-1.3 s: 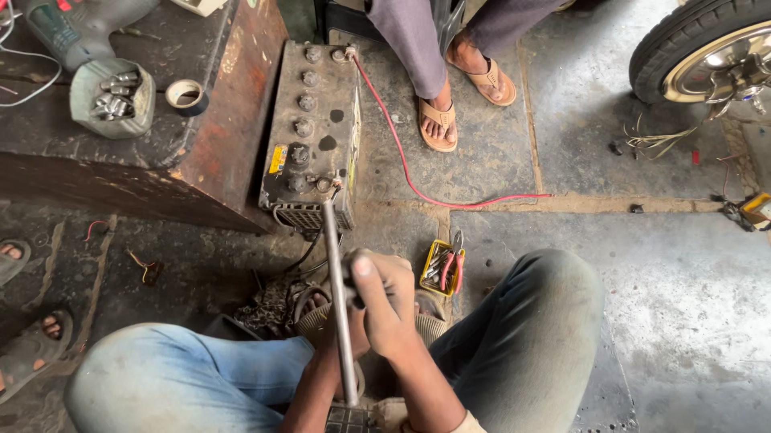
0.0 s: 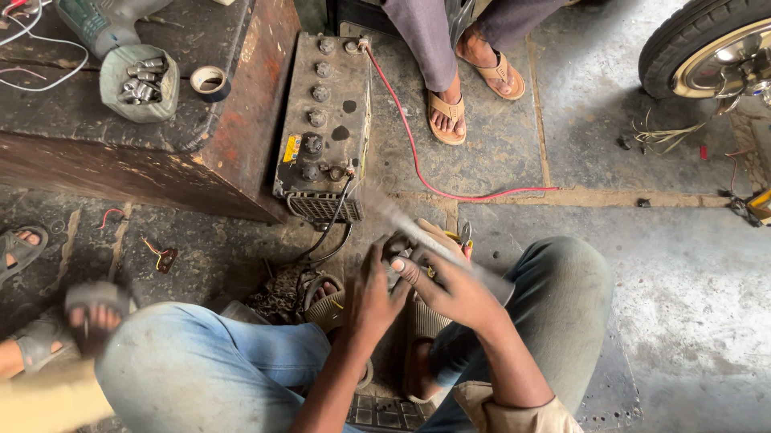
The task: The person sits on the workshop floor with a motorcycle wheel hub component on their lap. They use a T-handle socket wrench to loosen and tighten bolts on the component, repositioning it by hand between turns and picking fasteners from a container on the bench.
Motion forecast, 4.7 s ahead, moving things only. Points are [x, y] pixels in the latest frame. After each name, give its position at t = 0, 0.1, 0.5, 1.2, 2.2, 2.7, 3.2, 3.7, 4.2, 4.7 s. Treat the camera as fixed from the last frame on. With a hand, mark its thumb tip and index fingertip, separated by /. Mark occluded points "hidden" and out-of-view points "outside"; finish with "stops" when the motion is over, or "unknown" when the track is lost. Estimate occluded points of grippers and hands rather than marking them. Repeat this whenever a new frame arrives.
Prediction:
steel T-handle socket wrench: [431, 245] [422, 247] [411, 241] [413, 239] [393, 181] [403, 178] [396, 180] [393, 181] stops
left hand: [405, 277]/[389, 251] [403, 281]/[397, 264] [401, 279]/[385, 255] [403, 276]/[391, 259] [418, 269]/[401, 261] [347, 237]/[332, 240] [335, 242]/[323, 248] [364, 249]/[348, 245] [377, 251]/[363, 247] [380, 253]/[368, 244]
right hand: [396, 269]/[407, 244] [395, 272]/[404, 248] [394, 272]/[394, 236] [393, 261]/[395, 221] [381, 226]/[403, 239] stops

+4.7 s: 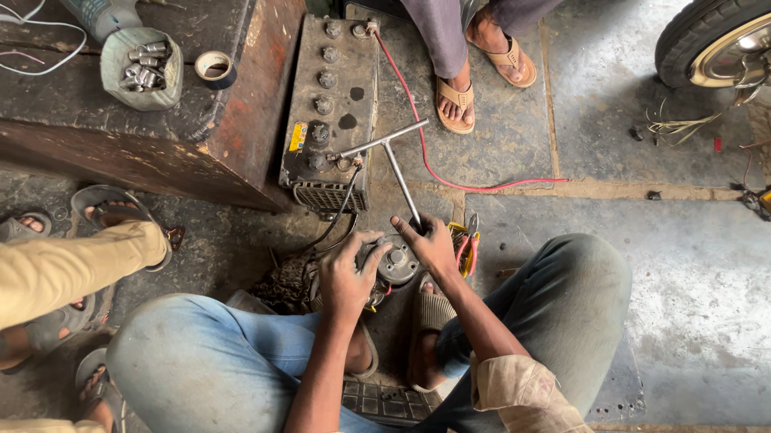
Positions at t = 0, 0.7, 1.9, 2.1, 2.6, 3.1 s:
steel T-handle socket wrench: [398, 172] [397, 171] [405, 172] [415, 166] [424, 174] [413, 195]
round grey metal motor component: [394, 262] [394, 263] [399, 263] [402, 258] [402, 243] [417, 252]
right hand: [389, 216]/[406, 234] [390, 216]/[404, 232] [392, 215]/[415, 233] [404, 206]/[416, 223] [403, 211]/[383, 213] [408, 206]/[377, 167]

